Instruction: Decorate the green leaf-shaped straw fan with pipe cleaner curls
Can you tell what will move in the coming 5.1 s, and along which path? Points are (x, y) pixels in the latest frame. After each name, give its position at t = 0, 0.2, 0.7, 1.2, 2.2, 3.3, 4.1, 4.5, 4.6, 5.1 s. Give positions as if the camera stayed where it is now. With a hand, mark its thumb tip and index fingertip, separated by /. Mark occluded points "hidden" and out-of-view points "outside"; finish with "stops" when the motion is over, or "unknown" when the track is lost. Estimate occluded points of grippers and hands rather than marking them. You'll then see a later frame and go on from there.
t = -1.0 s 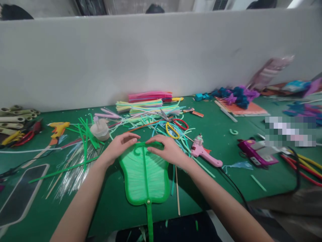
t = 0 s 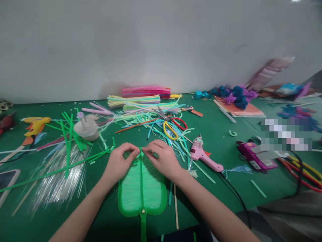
left hand: (139, 150)/(138, 153) (139, 150)/(138, 153) (139, 149)/(138, 152) (140, 150)/(139, 153) (137, 147)/(135, 150) (139, 147)/(137, 150) (139, 148)/(138, 151) (142, 150)/(141, 153) (143, 151)/(142, 150) (140, 147)/(141, 143)
right hand: (145, 151)/(142, 152) (144, 153)/(142, 151) (144, 154)/(141, 151) (146, 154)/(140, 152) (144, 154)/(143, 151) (147, 159)/(147, 157) (148, 159)/(148, 161) (148, 151)/(147, 145) (147, 152)/(145, 149) (147, 147)/(146, 146)

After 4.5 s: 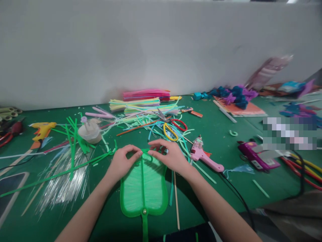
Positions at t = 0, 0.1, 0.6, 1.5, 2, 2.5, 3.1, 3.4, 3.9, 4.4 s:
left hand: (142, 152)/(142, 154) (143, 152)/(143, 152) (140, 149)/(141, 144) (143, 153)/(144, 150) (140, 154)/(143, 151) (140, 158)/(144, 155) (139, 157)/(140, 157) (140, 159)/(139, 160) (141, 160)/(141, 159) (143, 163)/(144, 157)

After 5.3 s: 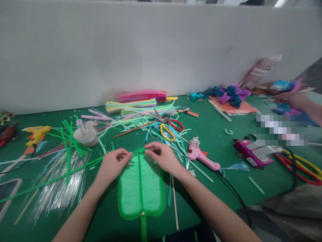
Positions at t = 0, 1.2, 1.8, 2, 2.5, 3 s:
green leaf-shaped straw fan: (141, 186) (141, 186) (136, 197) (135, 194) (133, 145) (134, 145)
green pipe cleaner curl: (139, 152) (140, 154) (135, 158) (133, 153) (124, 118) (126, 118)
left hand: (133, 153)/(130, 160) (130, 157)/(138, 152) (138, 156)/(137, 153) (136, 151)/(135, 147) (127, 111)/(128, 107) (129, 112)/(131, 106)
right hand: (146, 151)/(143, 150) (144, 165)/(141, 154) (143, 167)/(136, 155) (142, 162)/(138, 146) (162, 115)/(158, 109) (141, 125)/(139, 123)

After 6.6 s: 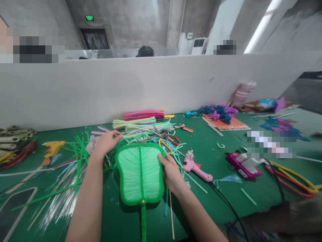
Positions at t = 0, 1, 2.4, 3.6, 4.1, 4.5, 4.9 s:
green leaf-shaped straw fan: (141, 173) (136, 188) (137, 188) (135, 186) stops
right hand: (157, 153)/(155, 151) (151, 164)/(152, 159) (134, 139)/(136, 136) (137, 154)/(137, 153) (138, 155)/(135, 154) stops

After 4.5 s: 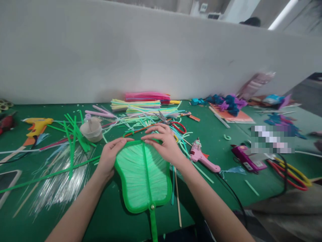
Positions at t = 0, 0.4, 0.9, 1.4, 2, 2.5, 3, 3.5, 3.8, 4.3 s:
green pipe cleaner curl: (127, 132) (127, 132) (127, 132) (127, 132) (127, 132) (127, 132) (127, 132) (127, 132) (127, 133) (148, 149)
left hand: (129, 140)/(132, 141) (129, 140)/(132, 141) (129, 140)/(133, 140) (129, 140)/(132, 140) (131, 142)/(134, 143) (128, 143)/(129, 141) (119, 149)/(117, 147) (127, 142)/(127, 137) (128, 139)/(130, 139) (140, 144)/(138, 142)
right hand: (145, 141)/(141, 139) (144, 142)/(141, 140) (144, 143)/(140, 140) (145, 142)/(140, 139) (147, 134)/(147, 136) (163, 131)/(161, 127) (157, 140)/(154, 141) (152, 144)/(148, 145) (151, 142)/(147, 142) (146, 147)/(143, 147)

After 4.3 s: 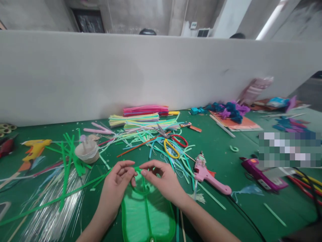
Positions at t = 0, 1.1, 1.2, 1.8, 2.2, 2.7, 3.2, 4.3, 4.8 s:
green pipe cleaner curl: (139, 180) (140, 186) (139, 186) (140, 199) (143, 187) (142, 204) (144, 196) (139, 187) (142, 190)
left hand: (135, 168)/(133, 164) (141, 173)/(140, 178) (140, 173)/(139, 177) (143, 180)/(143, 183) (142, 176)/(140, 184) (146, 189)/(141, 197) (144, 185)/(140, 192) (135, 175)/(132, 184) (141, 179)/(136, 188)
right hand: (142, 172)/(139, 170) (141, 178)/(143, 178) (141, 177)/(142, 178) (147, 187)/(147, 189) (142, 173)/(144, 177) (146, 195)/(146, 194) (149, 192)/(149, 192) (140, 177)/(142, 184) (143, 189)/(145, 188)

